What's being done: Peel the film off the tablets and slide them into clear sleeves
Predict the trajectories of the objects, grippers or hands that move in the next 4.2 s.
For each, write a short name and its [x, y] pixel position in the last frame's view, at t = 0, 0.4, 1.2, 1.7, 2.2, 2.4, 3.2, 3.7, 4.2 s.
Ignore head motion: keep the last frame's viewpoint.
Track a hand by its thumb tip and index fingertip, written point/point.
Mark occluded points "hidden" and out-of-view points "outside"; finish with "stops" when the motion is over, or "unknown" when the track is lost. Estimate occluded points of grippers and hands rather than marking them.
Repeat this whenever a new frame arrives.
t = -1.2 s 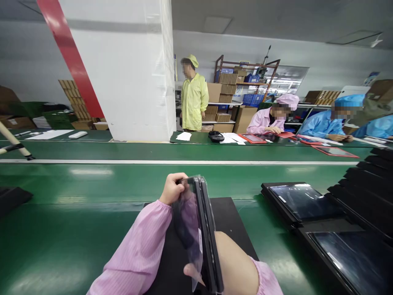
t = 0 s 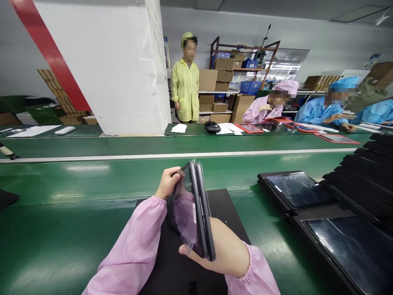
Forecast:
grey tablet with black screen: [188, 209] [188, 215] [183, 232] [187, 231] [193, 236] [189, 221] [180, 221] [183, 220] [183, 226]
grey tablet with black screen: [204, 209] [204, 215] [194, 231] [198, 226] [218, 239] [198, 217] [188, 219] [191, 218] [191, 224]
left hand: [180, 174]/[176, 181] [179, 176]/[174, 182] [173, 179]/[174, 185] [175, 177]/[180, 184] [171, 168]/[179, 181] [169, 156]/[177, 171] [168, 151]/[178, 166] [170, 152]/[180, 165] [169, 151]/[182, 165]
right hand: [182, 245]/[199, 250] [184, 249]/[196, 252] outside/[178, 233] outside/[177, 213] [202, 261]/[195, 241] [201, 283]/[191, 255] [189, 238]/[181, 205] [195, 227]/[184, 201] [197, 238]/[184, 202]

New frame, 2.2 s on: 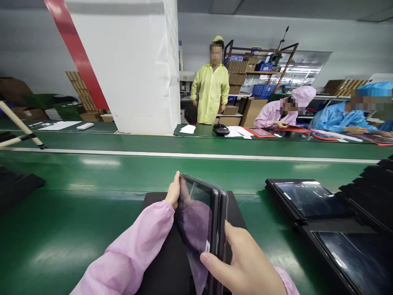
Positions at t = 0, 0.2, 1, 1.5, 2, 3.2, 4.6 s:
grey tablet with black screen: [198, 231] [195, 217] [187, 215] [190, 214] [189, 219] [192, 223] [193, 224]
grey tablet with black screen: [222, 236] [204, 213] [194, 214] [197, 214] [197, 219] [200, 223] [202, 224]
left hand: [180, 166]/[186, 179] [179, 154]/[185, 169] [178, 149]/[187, 164] [180, 150]/[189, 163] [180, 149]/[190, 163] [183, 150]/[194, 164] [185, 151]/[194, 164]
right hand: [206, 253]/[200, 234] [203, 274]/[195, 247] [194, 231]/[189, 201] [201, 221]/[191, 197] [202, 232]/[192, 198] [206, 240]/[194, 199] [205, 235]/[192, 197]

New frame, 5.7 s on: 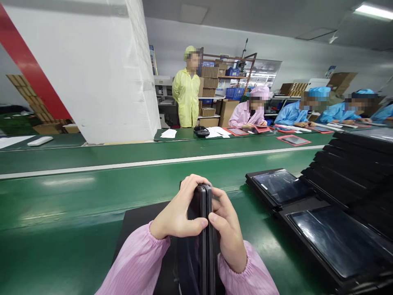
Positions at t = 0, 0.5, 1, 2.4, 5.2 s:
grey tablet with black screen: [196, 242] [198, 244] [200, 245] [204, 252] hidden
grey tablet with black screen: [211, 242] [211, 245] [212, 246] [229, 257] [170, 201]
right hand: [207, 210]/[205, 190] [207, 224]/[207, 189] [208, 226]/[209, 190] [211, 235]/[220, 204] [178, 235]/[180, 204]

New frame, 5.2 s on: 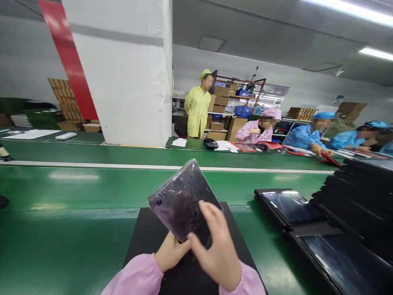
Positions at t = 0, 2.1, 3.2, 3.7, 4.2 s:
grey tablet with black screen: hidden [174, 230] [154, 219] [158, 227] hidden
grey tablet with black screen: [186, 205] hidden [247, 229] [219, 242] [216, 234]
left hand: [196, 241]/[195, 229] [163, 261]/[172, 246] [151, 233]/[150, 227] [143, 239]/[140, 238] unknown
right hand: [197, 235]/[201, 205] [162, 258]/[159, 269] [257, 257]/[262, 253] [214, 294]/[207, 275] [196, 229]/[195, 224]

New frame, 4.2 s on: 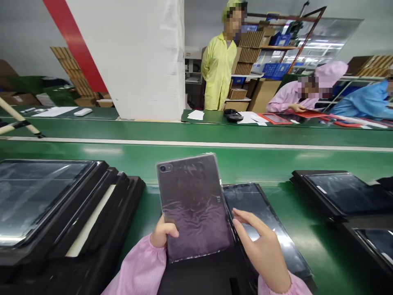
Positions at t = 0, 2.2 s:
right hand: [236, 220]/[232, 213] [233, 208]/[231, 197]

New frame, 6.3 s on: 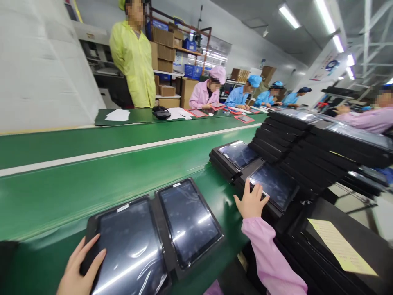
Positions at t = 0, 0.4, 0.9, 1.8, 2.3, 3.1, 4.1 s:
clear protective film with white label: [130, 248] [139, 245] [139, 245] [114, 246] [127, 251] [134, 259] [157, 234]
left hand: [103, 242]/[101, 235] [120, 288]/[122, 252] outside/[126, 288] outside outside outside/[95, 282] outside/[94, 281]
right hand: [238, 194]/[248, 180] [168, 219]/[164, 202] [155, 185]/[150, 183] [156, 189]/[151, 190] [143, 198]/[142, 199] [142, 208]/[144, 211] [147, 199]/[157, 198]

